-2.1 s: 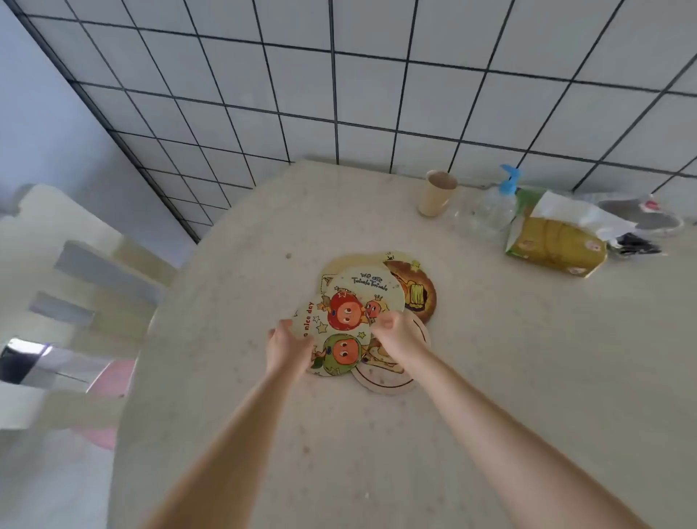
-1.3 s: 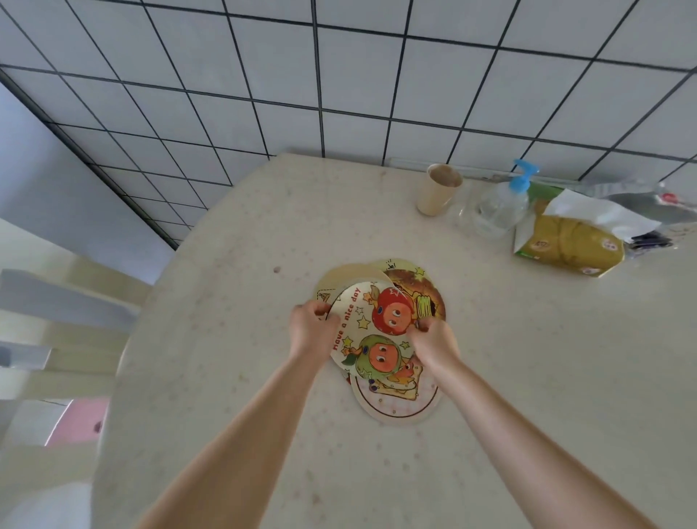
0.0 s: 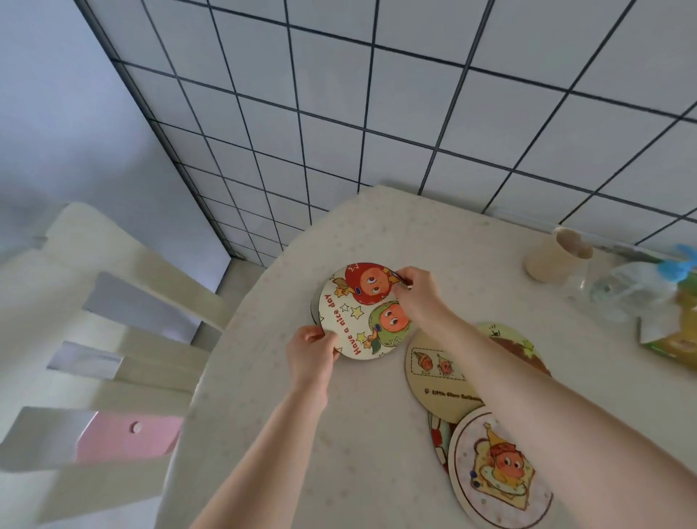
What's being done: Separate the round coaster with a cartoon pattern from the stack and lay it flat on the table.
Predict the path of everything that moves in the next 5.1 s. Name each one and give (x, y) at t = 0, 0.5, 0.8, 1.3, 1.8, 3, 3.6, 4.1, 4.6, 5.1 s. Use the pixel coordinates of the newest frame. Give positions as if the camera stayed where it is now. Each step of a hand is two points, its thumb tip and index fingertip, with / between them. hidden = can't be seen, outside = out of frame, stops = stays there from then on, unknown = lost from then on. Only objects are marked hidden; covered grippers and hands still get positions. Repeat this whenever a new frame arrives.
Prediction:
"Have a nice day" coaster: (366, 311) (366, 324) (350, 398) (317, 439) stops
white toast cartoon coaster: (501, 469) (501, 469) (501, 469) (501, 469) (501, 469) (496, 438) (455, 369) (449, 383) outside outside
left hand: (333, 336)/(330, 331) (325, 347)/(326, 339) (300, 398)/(303, 391) (263, 438)/(271, 424) (287, 441)/(297, 416) (452, 438)/(456, 422) (427, 379)/(420, 360) (427, 389)/(417, 378) outside outside
right hand: (396, 283)/(387, 277) (397, 294)/(388, 294) (392, 377)/(385, 376) (368, 447)/(360, 425) (405, 457)/(397, 438) (550, 457)/(556, 441) (503, 371)/(501, 351) (501, 383)/(502, 361) outside outside

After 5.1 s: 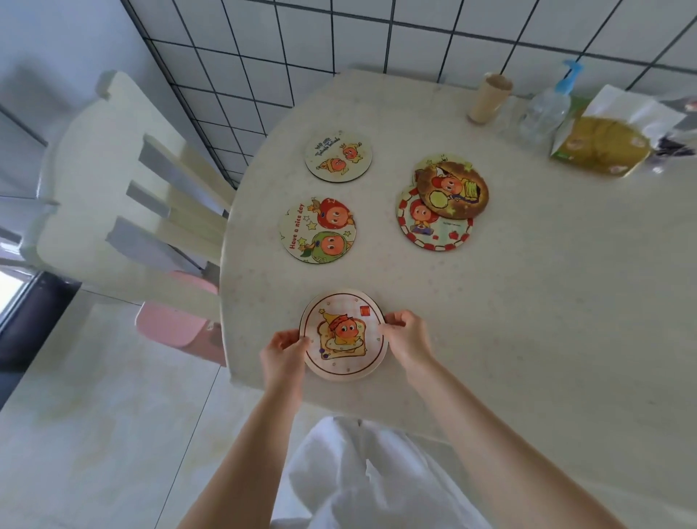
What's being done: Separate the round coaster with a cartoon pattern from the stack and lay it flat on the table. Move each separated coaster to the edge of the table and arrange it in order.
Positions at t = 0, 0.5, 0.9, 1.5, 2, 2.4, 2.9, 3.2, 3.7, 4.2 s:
white toast cartoon coaster: (343, 334) (439, 342) (462, 364) (473, 378) stops
brown pancake cartoon coaster: (452, 188) (452, 188) (452, 188) (452, 188) (452, 188) (452, 188) (451, 193) (440, 215) (440, 213) (464, 241)
left hand: (307, 340)/(304, 334) (399, 340)/(400, 331) (427, 355)/(425, 349) (444, 357)/(445, 346) (436, 244)/(438, 237) (426, 186)/(416, 177) (432, 180)/(420, 179) (410, 210)/(409, 207) (408, 216)/(403, 210) (426, 246)/(425, 240)
right hand: (379, 328)/(380, 320) (483, 347)/(486, 343) (511, 374)/(513, 367) (533, 396)/(527, 391) (525, 270)/(522, 264) (494, 200)/(494, 198) (480, 187)/(479, 188) (472, 221)/(473, 221) (468, 221)/(469, 219) (495, 243)/(490, 239)

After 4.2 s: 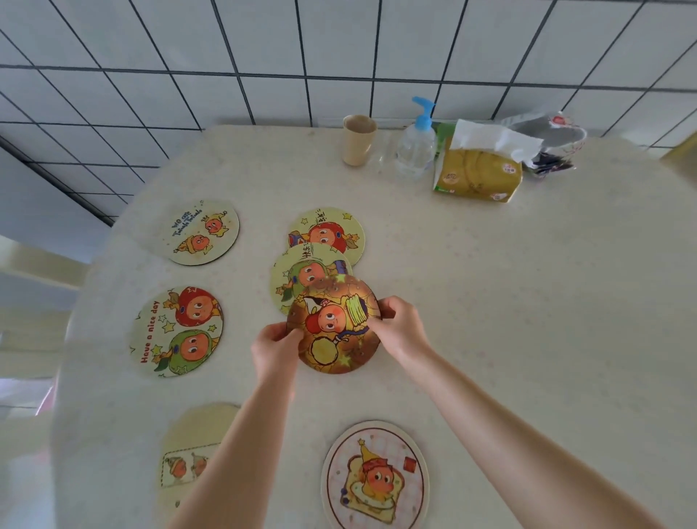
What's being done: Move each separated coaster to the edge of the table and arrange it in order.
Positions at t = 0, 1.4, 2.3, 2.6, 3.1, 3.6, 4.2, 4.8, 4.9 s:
brown pancake cartoon coaster: (334, 324) (608, 517) (654, 495) (657, 502) (627, 489) stops
green coaster with green-hooded character: (311, 277) (311, 277) (311, 277) (311, 277) (311, 277) (311, 277) (314, 281) (327, 242) (326, 242)
left hand: (299, 333)/(296, 326) (544, 513)/(548, 502) (638, 480)/(632, 460) (626, 476)/(624, 463) (423, 381)/(427, 368) (295, 306)/(290, 291) (287, 281)/(276, 274) (293, 239)/(293, 232) (291, 241)/(291, 234)
right hand: (371, 319)/(368, 311) (650, 503)/(642, 507) outside outside (526, 370)/(526, 370) (379, 280)/(371, 283) (338, 269)/(341, 274) (356, 235)/(361, 234) (359, 239)/(364, 232)

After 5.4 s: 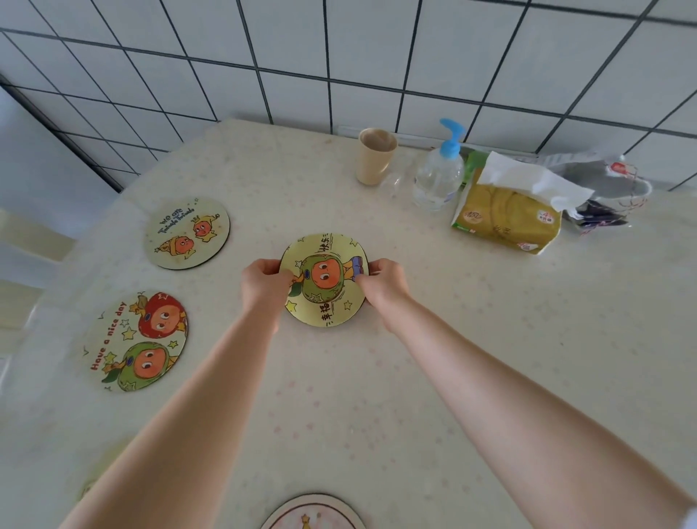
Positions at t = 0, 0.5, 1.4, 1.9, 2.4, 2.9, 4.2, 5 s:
green coaster with green-hooded character: (323, 279) (454, 402) outside outside outside outside outside outside
left hand: (288, 275)/(288, 263) (412, 408)/(412, 397) outside outside outside (683, 335)/(682, 315) outside (678, 357)/(689, 343)
right hand: (358, 277)/(357, 273) (506, 413)/(498, 407) outside outside outside outside outside outside

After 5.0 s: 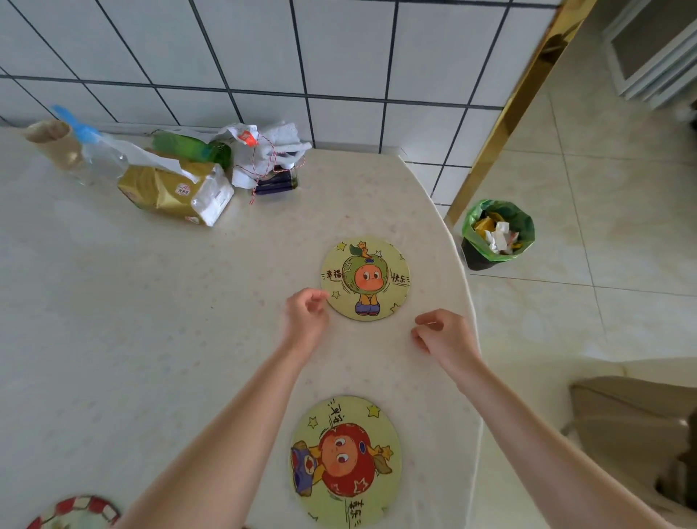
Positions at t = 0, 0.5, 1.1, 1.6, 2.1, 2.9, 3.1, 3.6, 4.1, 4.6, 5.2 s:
green coaster with red-hooded character: (345, 460) (345, 460) (345, 455) (367, 418) (360, 424) stops
left hand: (319, 311)/(330, 297) (323, 415)/(334, 394) (311, 424)/(316, 422) (316, 433)/(318, 427) (290, 447)/(299, 427) outside outside outside outside outside outside
right hand: (419, 331)/(413, 322) (413, 508)/(396, 490) (383, 504)/(378, 495) (412, 408)/(409, 385) (416, 411)/(416, 388) outside outside outside outside outside outside

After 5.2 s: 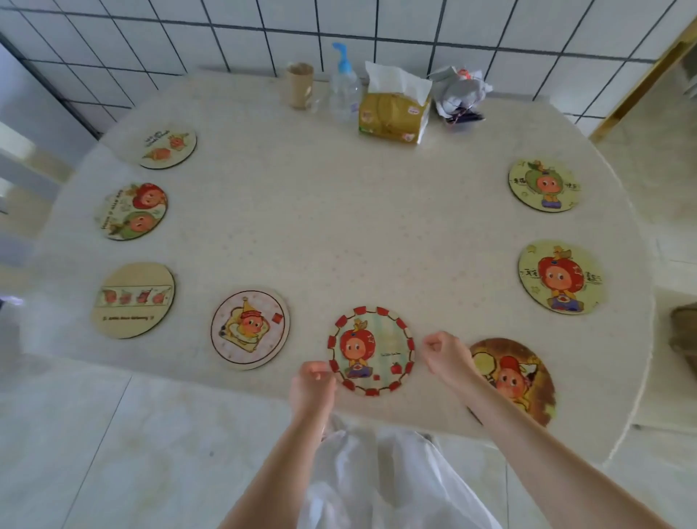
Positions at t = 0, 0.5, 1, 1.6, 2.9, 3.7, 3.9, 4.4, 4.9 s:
left hand: (328, 379)/(332, 368) (324, 364)/(330, 352) (325, 360)/(325, 350) (305, 363)/(307, 353) (207, 316)/(215, 307) (193, 320)/(206, 313) (181, 326)/(190, 320) (91, 320)/(92, 308) (96, 292)/(101, 284)
right hand: (425, 345)/(422, 345) (412, 351)/(414, 344) (412, 371)/(413, 360) (411, 353)/(403, 342) (287, 329)/(293, 319) (285, 327)/(287, 318) (263, 304)/(266, 298) (178, 277)/(183, 273) (164, 298)/(173, 283)

